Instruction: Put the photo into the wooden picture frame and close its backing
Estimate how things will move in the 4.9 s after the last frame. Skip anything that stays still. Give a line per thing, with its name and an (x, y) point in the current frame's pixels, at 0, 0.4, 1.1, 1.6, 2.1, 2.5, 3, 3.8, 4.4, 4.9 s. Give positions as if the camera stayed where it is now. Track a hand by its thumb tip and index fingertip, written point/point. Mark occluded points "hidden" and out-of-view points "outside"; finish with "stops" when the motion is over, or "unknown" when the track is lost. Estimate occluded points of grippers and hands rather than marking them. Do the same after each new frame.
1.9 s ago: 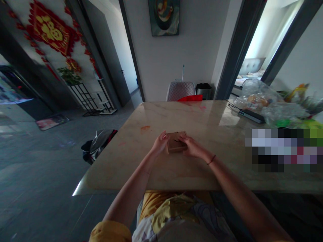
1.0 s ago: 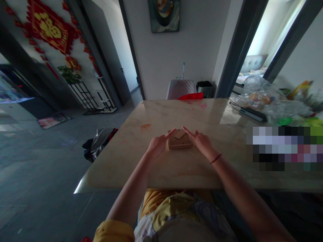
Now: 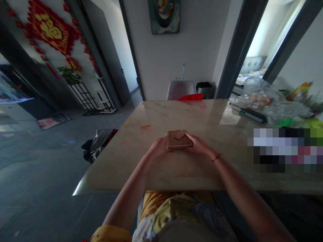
wooden picture frame: (180, 140) (175, 127) (175, 126) (181, 129) (179, 128) (179, 135) (183, 134) (178, 136) (180, 129) (183, 135)
brown frame backing board: (179, 138) (175, 127) (175, 125) (181, 125) hidden hidden hidden hidden hidden hidden
left hand: (173, 151)/(172, 135) (167, 140)/(168, 124) (163, 138)/(169, 125) (165, 133)/(165, 125) (167, 131)/(164, 127) (170, 134)/(168, 133) (162, 127)/(168, 129) (169, 134)/(172, 136) (167, 130)/(170, 132) (174, 134)/(176, 138)
right hand: (183, 148)/(183, 133) (187, 140)/(185, 124) (185, 138)/(185, 123) (189, 132)/(189, 124) (186, 132)/(187, 132) (187, 131)/(189, 137) (190, 129)/(188, 133) (191, 128)/(188, 131) (193, 127)/(190, 129) (194, 125)/(191, 126)

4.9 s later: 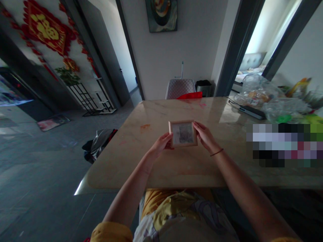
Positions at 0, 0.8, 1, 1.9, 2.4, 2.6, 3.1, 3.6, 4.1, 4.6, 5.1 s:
wooden picture frame: (183, 134) (177, 131) (176, 136) stops
left hand: (173, 133)/(175, 137) (169, 131)/(170, 131) (169, 135)/(168, 141) (169, 133)/(168, 137) (163, 130)/(164, 135) (159, 128)/(158, 133) (165, 131)/(164, 135) (163, 128)/(161, 145) (162, 127)/(162, 143) (167, 133)/(167, 135) (172, 135)/(169, 139)
right hand: (193, 124)/(191, 124) (184, 135)/(186, 130) (183, 138)/(185, 129) (184, 135)/(185, 139) (191, 131)/(193, 133) (196, 127)/(201, 133) (193, 127)/(200, 134) (198, 123)/(198, 138) (191, 126)/(192, 141) (189, 130)/(191, 137) (183, 134)/(182, 134)

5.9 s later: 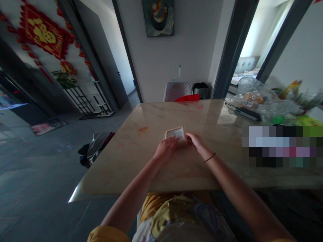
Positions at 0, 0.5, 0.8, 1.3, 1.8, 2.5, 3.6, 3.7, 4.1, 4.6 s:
wooden picture frame: (176, 136) (175, 136) (179, 132) (186, 132) (186, 133) (173, 130) (175, 136) stops
brown frame backing board: hidden hidden hidden hidden hidden (173, 130) (175, 136) stops
left hand: (178, 146)/(179, 139) (174, 146)/(180, 140) (176, 144)/(183, 139) (178, 148)/(187, 144) (179, 148)/(186, 141) (171, 135)/(168, 136) unknown
right hand: (185, 134)/(184, 136) (187, 133)/(185, 135) (194, 127)/(189, 130) (202, 120)/(184, 126) (200, 124)/(186, 127) (183, 132)/(181, 129) (183, 132)/(182, 125) (183, 132)/(183, 125) (183, 133)/(181, 133) (184, 134)/(182, 134)

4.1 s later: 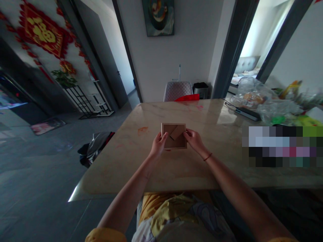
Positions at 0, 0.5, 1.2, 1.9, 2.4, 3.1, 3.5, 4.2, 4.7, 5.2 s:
wooden picture frame: (174, 136) (174, 137) (173, 137) (174, 137) (174, 137) (173, 137) (173, 138) (167, 135) stops
brown frame backing board: (174, 136) (175, 137) (174, 136) (174, 137) (174, 138) (173, 138) (183, 124) (187, 133) (186, 135) (190, 133)
left hand: (168, 133)/(168, 136) (173, 138)/(170, 135) (171, 136)/(169, 135) (164, 131)/(169, 133) unknown
right hand: (183, 132)/(180, 133) (183, 134)/(181, 134) (184, 132)/(181, 130) (172, 142)/(182, 125) (181, 130)/(184, 128) (182, 132)/(184, 126) (194, 124)/(196, 123) (193, 135)/(191, 136) (191, 141)/(189, 142) (179, 135)/(178, 136)

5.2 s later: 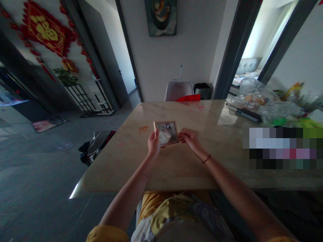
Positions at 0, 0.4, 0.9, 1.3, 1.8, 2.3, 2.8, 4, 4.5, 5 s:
wooden picture frame: (166, 134) (171, 133) (174, 134) (174, 134) (177, 132) (173, 133) (172, 134) (181, 138) (183, 136) (179, 130)
left hand: (158, 129)/(161, 136) (167, 135)/(165, 134) (173, 138)/(169, 133) (172, 137)/(169, 133) (177, 141)/(174, 134) (166, 132)/(166, 136) (166, 132)/(163, 139) (182, 151)/(171, 128) (186, 150)/(174, 132) (181, 146)/(170, 128)
right hand: (180, 135)/(179, 135) (182, 135)/(177, 140) (181, 135)/(179, 138) (181, 134)/(181, 129) (186, 131)/(183, 132) (182, 130)/(180, 132) (184, 130)/(183, 135) (193, 124)/(180, 127) (194, 125)/(182, 128) (197, 124)/(181, 127)

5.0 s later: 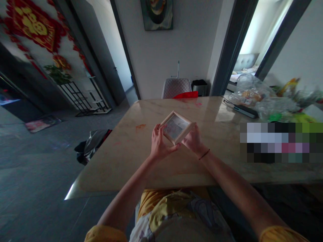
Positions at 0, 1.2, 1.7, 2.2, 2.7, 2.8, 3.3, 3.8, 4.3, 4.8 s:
wooden picture frame: (176, 128) (169, 122) (169, 124) (178, 126) (176, 131) (176, 131) (176, 134) (176, 128) (177, 130) (171, 127)
left hand: (178, 144)/(167, 126) (157, 127)/(168, 127) (157, 130)/(170, 132) (180, 149)/(172, 124) (177, 146)/(167, 124) (178, 147)/(167, 124) (178, 151)/(170, 128) (180, 145)/(170, 126) (179, 146)/(170, 127) (163, 129)/(171, 131)
right hand: (194, 121)/(178, 124) (190, 123)/(177, 128) (185, 123)/(177, 127) (196, 120)/(182, 122) unknown

